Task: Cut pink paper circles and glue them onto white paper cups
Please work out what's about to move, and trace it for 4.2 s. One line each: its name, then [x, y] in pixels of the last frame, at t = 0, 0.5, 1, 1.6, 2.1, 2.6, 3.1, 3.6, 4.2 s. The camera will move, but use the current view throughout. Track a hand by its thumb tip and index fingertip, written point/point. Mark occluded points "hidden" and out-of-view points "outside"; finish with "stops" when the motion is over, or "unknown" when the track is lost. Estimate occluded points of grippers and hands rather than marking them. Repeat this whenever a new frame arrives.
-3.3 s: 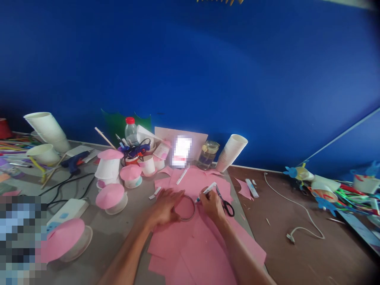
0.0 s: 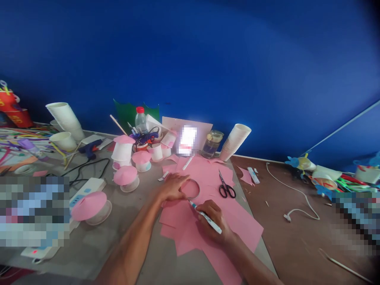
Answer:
white marker with blue band: [206, 218] [199, 217] [224, 203] [225, 194] [199, 183] [199, 184] [198, 183] [201, 180] [202, 184]
left hand: [187, 198]/[191, 176] [187, 199]/[190, 176] [187, 198]/[191, 176] [186, 199]/[190, 176] [188, 199]/[191, 176] [186, 200]/[190, 176] [187, 180]/[193, 175] [204, 203]/[198, 181] [208, 205]/[199, 182]
right hand: [201, 215]/[196, 212] [194, 214]/[188, 212] [219, 199]/[216, 194] [220, 191]/[215, 185] [191, 191]/[190, 182] [190, 196]/[191, 184] [192, 196]/[190, 183] [195, 189]/[191, 184] [199, 187]/[198, 185]

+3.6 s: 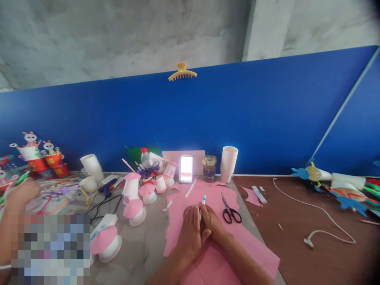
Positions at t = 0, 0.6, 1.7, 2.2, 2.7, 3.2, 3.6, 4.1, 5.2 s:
white marker with blue band: [202, 207] [204, 210] [217, 199] [184, 203] [174, 213] [173, 214] [185, 197] [206, 199] [217, 218]
round ring template: [191, 214] [191, 215] [195, 215] hidden hidden hidden [199, 217] [196, 216] [166, 204]
left hand: [208, 231]/[199, 207] [212, 233]/[201, 209] [220, 238]/[203, 213] unknown
right hand: [198, 216]/[194, 212] [201, 214]/[200, 211] [212, 197]/[210, 191] [177, 205]/[183, 209] [170, 215]/[177, 220] [171, 217]/[177, 221] [180, 198]/[186, 202] [198, 200]/[206, 205] [216, 220]/[209, 211]

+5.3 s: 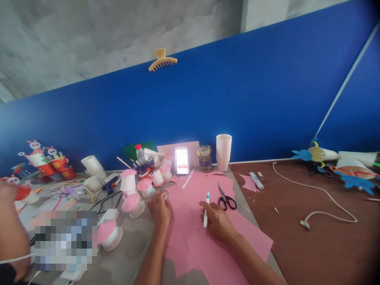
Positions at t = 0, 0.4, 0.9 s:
white marker with blue band: [207, 210] [202, 217] [199, 218]
left hand: [165, 201]/[166, 195] [173, 202]/[174, 201] [176, 204]/[177, 201]
right hand: [206, 215]/[199, 205] [206, 227]/[197, 219] [204, 228]/[195, 220]

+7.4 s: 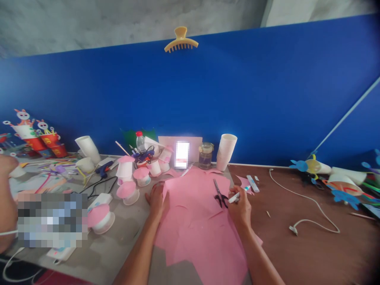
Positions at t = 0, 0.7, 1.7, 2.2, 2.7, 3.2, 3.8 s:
white marker with blue band: [239, 195] [237, 195] [221, 204] [217, 199] [213, 201] [208, 201] [204, 196]
pink paper sheet with round cutout: [199, 207] [197, 199] stops
left hand: [166, 192]/[164, 185] [163, 199]/[169, 192] unknown
right hand: [230, 194]/[231, 188] [229, 195]/[229, 188] [217, 199]/[212, 190] [213, 195]/[209, 198] [207, 198]/[204, 203] [205, 198]/[201, 205] [205, 200]/[202, 207]

